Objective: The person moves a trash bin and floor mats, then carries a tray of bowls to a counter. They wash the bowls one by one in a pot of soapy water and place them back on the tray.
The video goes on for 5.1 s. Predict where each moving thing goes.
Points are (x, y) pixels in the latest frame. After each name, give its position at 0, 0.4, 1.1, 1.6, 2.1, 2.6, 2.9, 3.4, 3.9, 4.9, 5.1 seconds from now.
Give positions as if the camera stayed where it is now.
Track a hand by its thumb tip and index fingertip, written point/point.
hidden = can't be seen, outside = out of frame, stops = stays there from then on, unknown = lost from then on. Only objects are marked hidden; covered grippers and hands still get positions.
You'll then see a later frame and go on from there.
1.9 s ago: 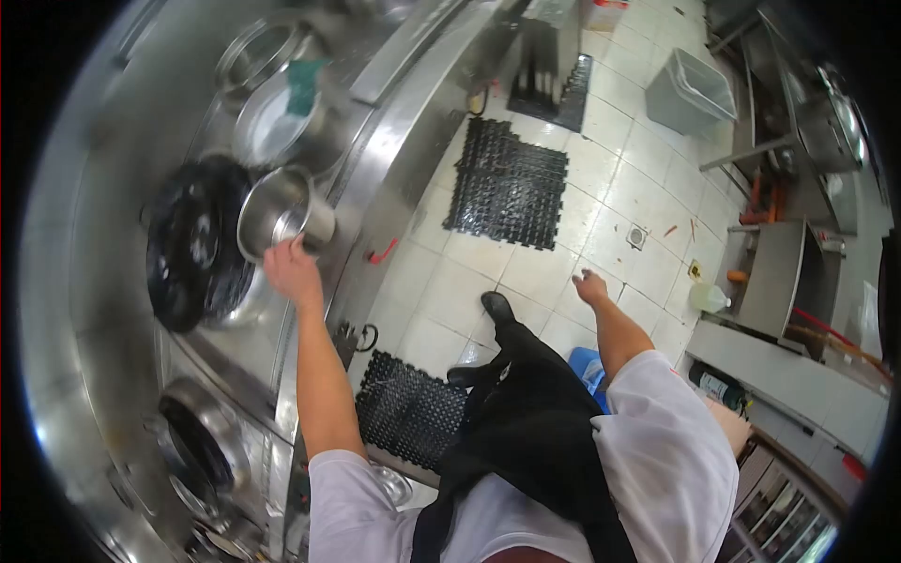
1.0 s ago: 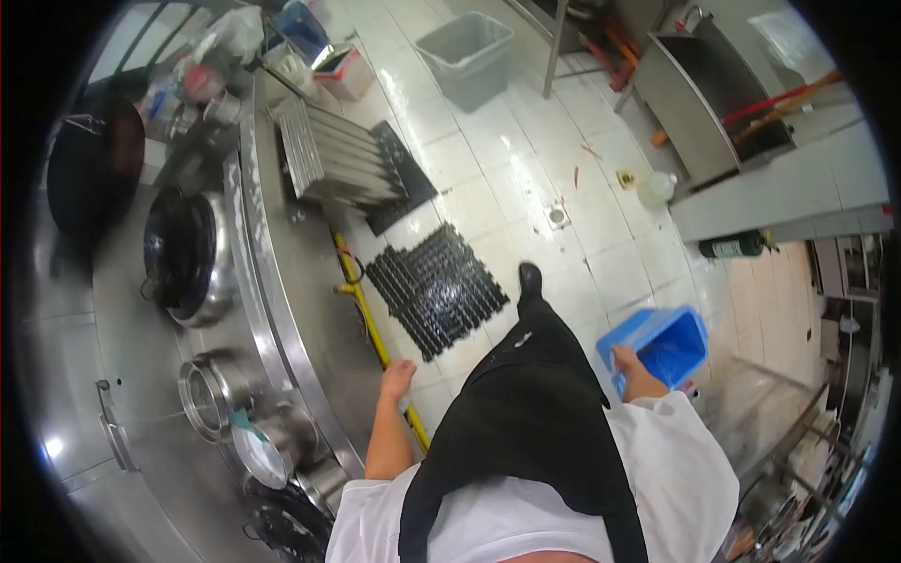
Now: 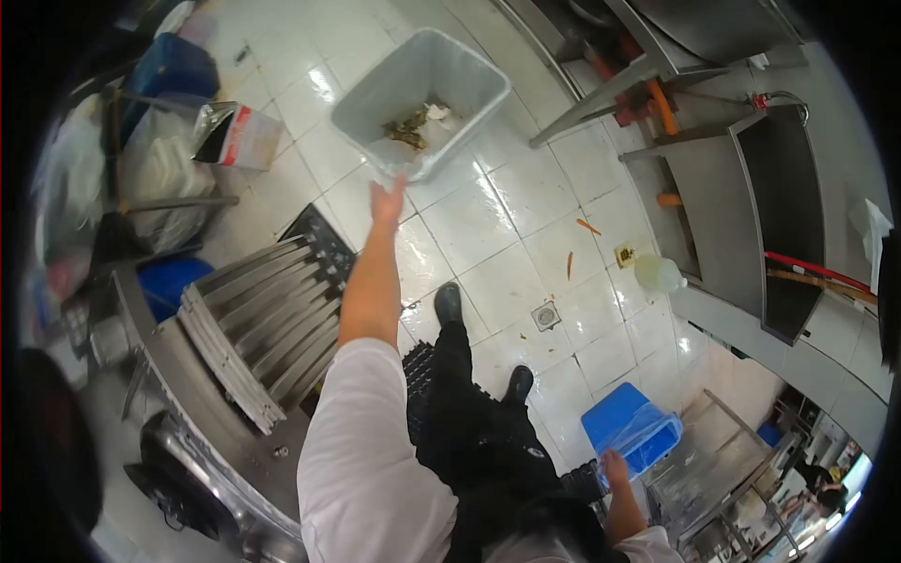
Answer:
grey trash bin: (420, 107) (437, 159) (648, 217) (648, 208) stops
square black floor mat: (418, 377) (418, 377) (418, 377) (418, 377) (442, 397) (435, 420) (449, 463) (415, 300) (373, 181) stops
left hand: (404, 171)/(370, 178) (443, 227)/(420, 219) (672, 300)/(662, 286) (478, 448)/(480, 443) (451, 435)/(457, 431) (451, 452)/(447, 451) (447, 484)/(445, 484) (387, 367)/(387, 356) (499, 478)/(492, 463) (592, 537)/(591, 533) (594, 536)/(593, 532)
right hand: (604, 448)/(601, 450) (581, 504)/(575, 506) (698, 429)/(692, 427) (665, 428)/(665, 422) (659, 425)/(662, 420) (653, 419)/(656, 414) (659, 425)/(659, 418) (674, 402)/(669, 397) (648, 369)/(644, 364) (478, 535)/(471, 521) (476, 532)/(471, 520)

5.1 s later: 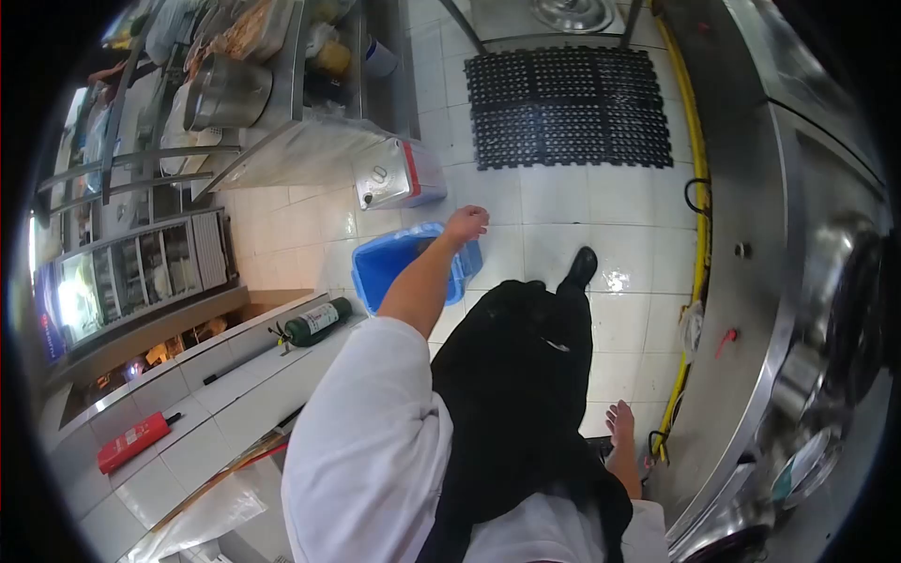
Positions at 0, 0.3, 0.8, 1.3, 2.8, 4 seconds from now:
long black perforated floor mat: (567, 108) (567, 108) (553, 128) (540, 96) (561, 465) (496, 517)
left hand: (485, 214)/(487, 215) (485, 181)/(484, 185) (483, 153)/(477, 160) (495, 129)/(498, 136) (558, 534)/(562, 537) (562, 343)/(560, 331)
right hand: (623, 398)/(620, 396) (659, 349)/(651, 354) (625, 334)/(623, 345) (545, 180)/(541, 191) (520, 542)/(528, 534) (521, 488)/(519, 478)

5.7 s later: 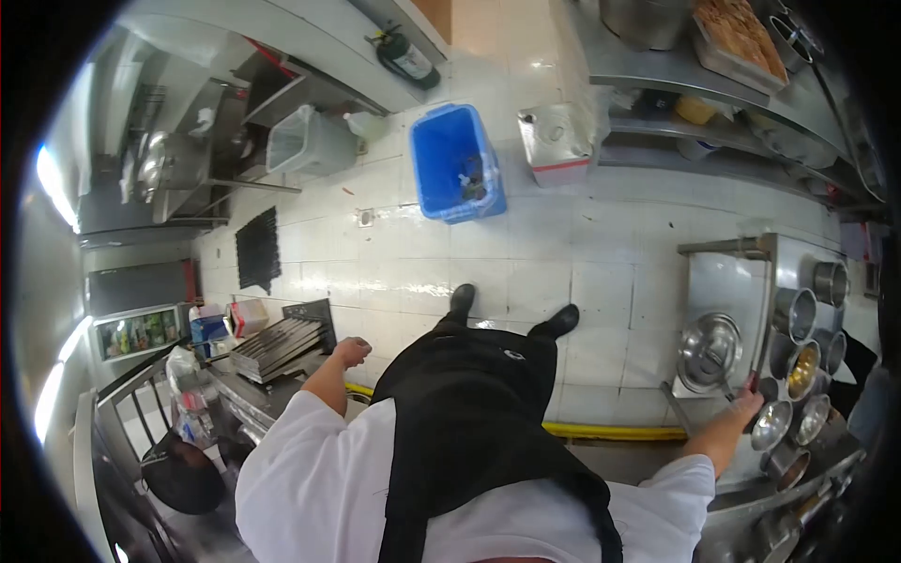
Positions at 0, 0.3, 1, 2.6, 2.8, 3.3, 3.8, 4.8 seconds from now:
steel tray cart with bowls: (795, 359) (760, 382) (527, 383) (342, 359) (338, 356) (332, 346) (324, 354) (244, 356)
shallow steel bowl: (770, 425) (750, 440) (576, 434) (406, 435) (394, 431) (359, 409) (323, 403) (238, 379)
steel pot with orange oil: (788, 466) (767, 482) (642, 484) (425, 420) (421, 401) (415, 375) (393, 378) (272, 353)
left hand: (368, 344)/(367, 347) (409, 303)/(408, 301) (473, 232)/(480, 228) (263, 215)/(266, 213) (286, 200)/(292, 195) (309, 165)/(318, 162) (294, 161)/(303, 157) (368, 153)/(373, 150)
right hand: (751, 367)/(749, 373) (722, 397)/(725, 383) (533, 394)/(544, 384) (355, 340)/(359, 348) (343, 361)/(347, 356) (285, 348)/(287, 352) (261, 354)/(265, 357) (290, 316)/(297, 318)

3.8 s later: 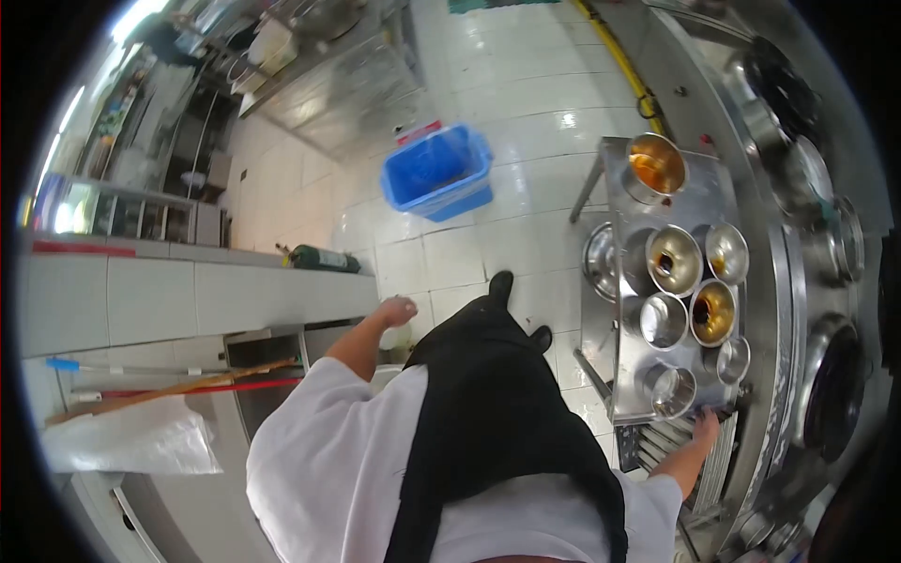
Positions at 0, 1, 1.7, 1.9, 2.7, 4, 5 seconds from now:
small steel pot: (763, 128) (763, 128) (763, 128) (763, 128) (763, 128) (763, 128) (759, 104)
steel tray cart with bowls: (673, 281) (702, 199) (678, 257) (675, 279) (655, 242) (663, 265) (663, 265)
shallow steel bowl: (725, 255) (737, 198) (725, 260) (717, 286) (689, 249) (662, 256) (662, 256)
steel pot with orange oil: (653, 169) (661, 141) (650, 209) (635, 240) (589, 198) hidden hidden
left hand: (415, 307)/(412, 306) (423, 204)/(421, 205) (421, 145)/(419, 148) (445, 110)/(442, 113) (641, 55)/(643, 60) (674, 24)/(673, 23) (748, 82)/(749, 81)
right hand: (703, 406)/(705, 401) (595, 102)/(594, 97) (597, 161)/(603, 166) (592, 185)/(593, 189) (592, 157)/(585, 160) (627, 172)/(614, 177) (748, 134)/(747, 146)

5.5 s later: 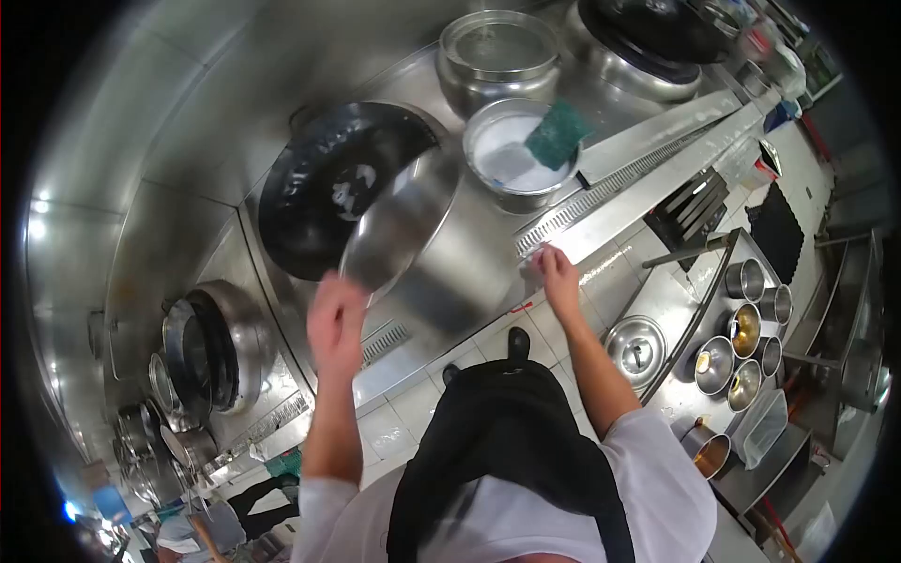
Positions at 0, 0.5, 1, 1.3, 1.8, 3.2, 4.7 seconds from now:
small steel pot: (427, 242) (512, 41) (521, 49) stops
steel tray cart with bowls: (725, 359) (725, 359) (725, 359) (725, 359) (725, 359) (725, 359) (696, 393)
shallow steel bowl: (714, 365) (714, 365) (714, 365) (714, 365) (714, 365) (683, 399) (653, 416)
green scouring pad: (556, 135) (556, 135) (556, 135) (556, 135) (556, 135) (537, 151) (515, 153)
steel pot of soapy water: (520, 152) (520, 152) (524, 158) (527, 163) (523, 168) stops
left hand: (358, 292)/(361, 296) (519, 40)/(513, 36) (572, 223)/(578, 191) (545, 220)/(551, 187) (543, 199)/(525, 197) (499, 182)/(530, 150) (645, 386)/(645, 380)
right hand: (548, 247)/(540, 247) (623, 356)/(619, 351) (621, 397)/(621, 389) (641, 459)/(638, 458) (693, 414)/(685, 408) (683, 417)/(684, 426) (640, 472)/(638, 463)

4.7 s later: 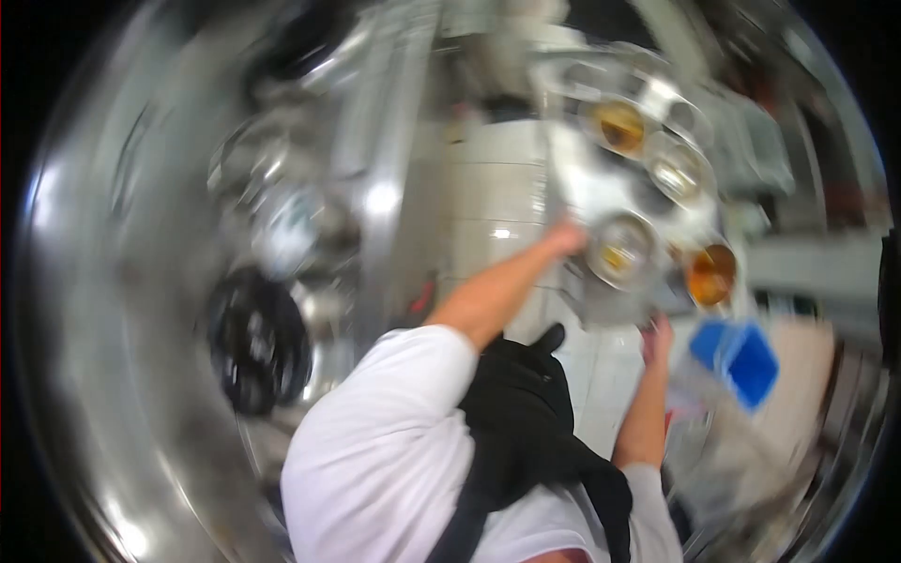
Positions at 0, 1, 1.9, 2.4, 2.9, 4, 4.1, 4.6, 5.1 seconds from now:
shallow steel bowl: (621, 251) (627, 229) (698, 178) (696, 190) (697, 203) (666, 161) (546, 123) hidden hidden
steel pot with orange oil: (707, 276) (707, 276) (707, 276) (707, 276) (707, 276) (707, 276) (707, 276) (702, 274) (671, 246)
green scouring pad: (289, 225) (300, 218) (697, 146) (696, 196) (700, 230) (647, 175) (515, 147) (387, 196) (292, 247)
left hand: (580, 238)/(579, 233) (291, 242)/(297, 226) (711, 185)/(715, 173) (700, 217)/(715, 208) (694, 234)/(709, 223) (645, 149)/(632, 154) (512, 133)/(510, 149) (313, 185)/(308, 174) (289, 223)/(301, 225)
right hand: (659, 309)/(651, 303) (625, 248)/(623, 242) (735, 188)/(734, 178) (735, 189)/(729, 182) (728, 213)/(724, 200) (650, 195)/(647, 181) (649, 179)/(649, 156) (704, 285)/(701, 280) (681, 271)/(682, 260)

